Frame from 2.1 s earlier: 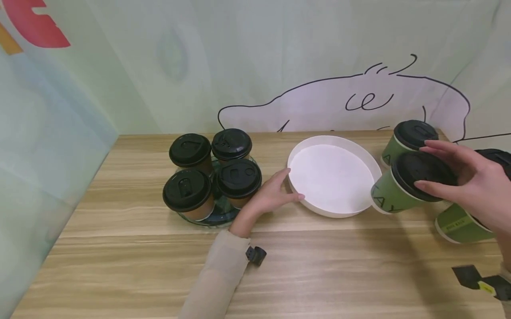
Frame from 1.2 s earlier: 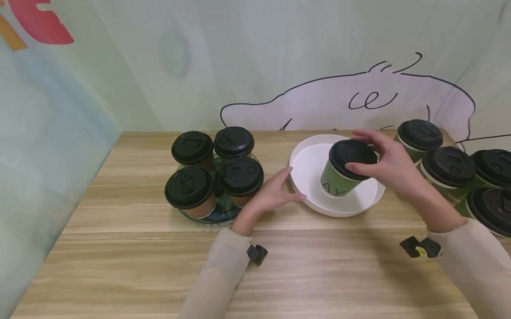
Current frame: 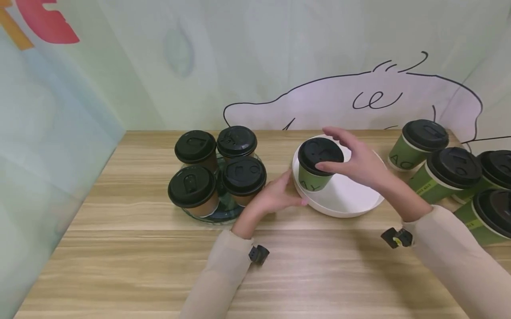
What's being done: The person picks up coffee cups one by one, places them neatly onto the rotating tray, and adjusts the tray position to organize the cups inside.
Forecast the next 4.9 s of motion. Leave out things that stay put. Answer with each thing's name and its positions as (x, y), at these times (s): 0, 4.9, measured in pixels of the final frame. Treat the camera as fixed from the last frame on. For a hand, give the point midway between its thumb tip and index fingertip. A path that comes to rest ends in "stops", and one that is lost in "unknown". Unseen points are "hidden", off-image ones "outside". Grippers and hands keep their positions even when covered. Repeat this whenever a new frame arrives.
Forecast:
green coffee cup with black lid: (318, 164) (318, 138)
green coffee cup with black lid: (486, 217) (447, 206)
right hand: (310, 148) (452, 183)

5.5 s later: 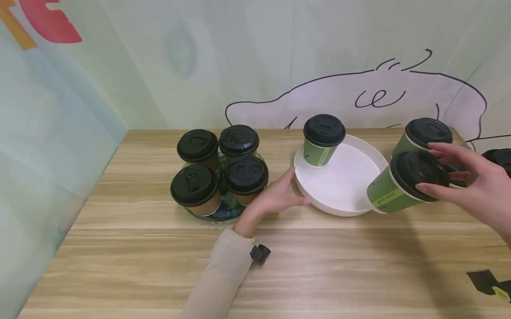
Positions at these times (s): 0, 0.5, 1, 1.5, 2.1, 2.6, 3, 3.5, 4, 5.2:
green coffee cup with black lid: (407, 183) (369, 170) (336, 172) (327, 172) (321, 168) (316, 159) stops
right hand: (410, 166) (369, 156) (334, 158) (320, 158) (324, 154) (358, 151) (393, 148) (439, 147) (444, 155) unknown

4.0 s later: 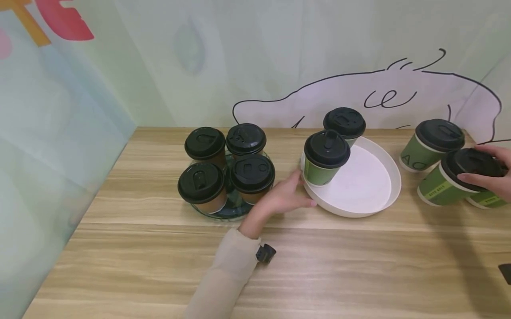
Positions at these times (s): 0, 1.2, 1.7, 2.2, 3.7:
green coffee cup with black lid: (459, 176) hidden (447, 165) (397, 165) (336, 168)

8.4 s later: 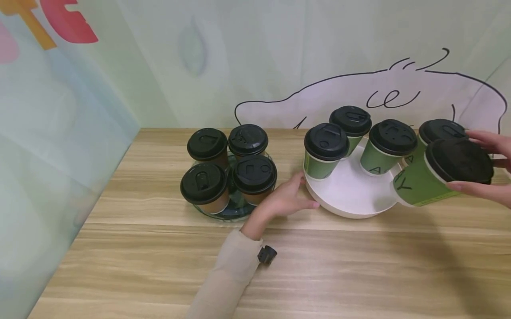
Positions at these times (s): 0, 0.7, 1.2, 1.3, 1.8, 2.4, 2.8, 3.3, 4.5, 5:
green coffee cup with black lid: (442, 173) (368, 177) (351, 182) (349, 182) (325, 164) stops
green coffee cup with black lid: (437, 136) (437, 136) (437, 136) (437, 136) (437, 136) (437, 144) (438, 144) (438, 143) (446, 155) hidden
right hand: (439, 156) (362, 171) (342, 176) (339, 177) (355, 164) (423, 133) (433, 131) (429, 130) (440, 138) unknown

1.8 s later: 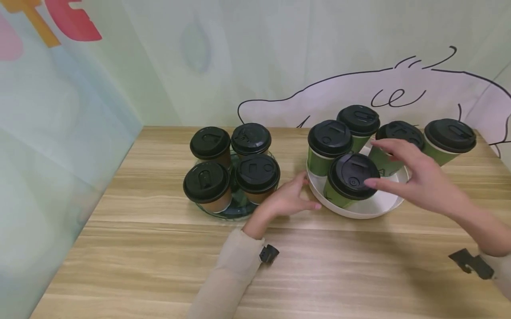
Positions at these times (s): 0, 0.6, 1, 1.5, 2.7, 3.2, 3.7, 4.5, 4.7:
green coffee cup with black lid: (445, 142) (444, 144) (444, 144) (444, 143) (452, 155) hidden hidden (384, 183) (380, 184)
right hand: (360, 164) (429, 133) (439, 131) (435, 129) (446, 138) unknown

